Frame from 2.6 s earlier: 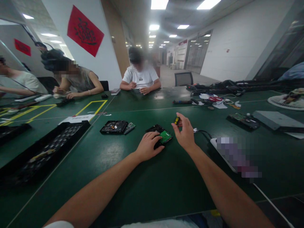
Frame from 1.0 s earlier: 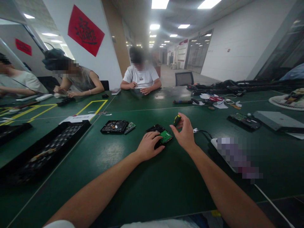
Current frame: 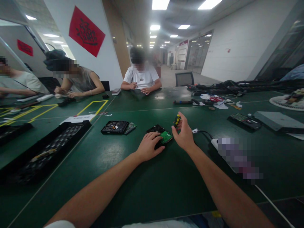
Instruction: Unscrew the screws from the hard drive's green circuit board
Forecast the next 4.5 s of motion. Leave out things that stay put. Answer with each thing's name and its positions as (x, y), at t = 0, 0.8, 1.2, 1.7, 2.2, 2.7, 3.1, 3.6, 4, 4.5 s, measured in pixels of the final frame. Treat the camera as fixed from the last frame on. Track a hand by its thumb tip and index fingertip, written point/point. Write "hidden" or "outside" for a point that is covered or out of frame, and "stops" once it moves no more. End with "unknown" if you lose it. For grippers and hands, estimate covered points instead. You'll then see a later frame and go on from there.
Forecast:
right hand: (173, 127)/(180, 112) (173, 125)/(179, 116) (173, 125)/(175, 122) (174, 124)/(175, 119) (174, 125)/(179, 117) (175, 125)/(182, 112) (174, 125)/(181, 112) (175, 125)/(181, 112) (176, 124)/(181, 113) (175, 124)/(178, 113)

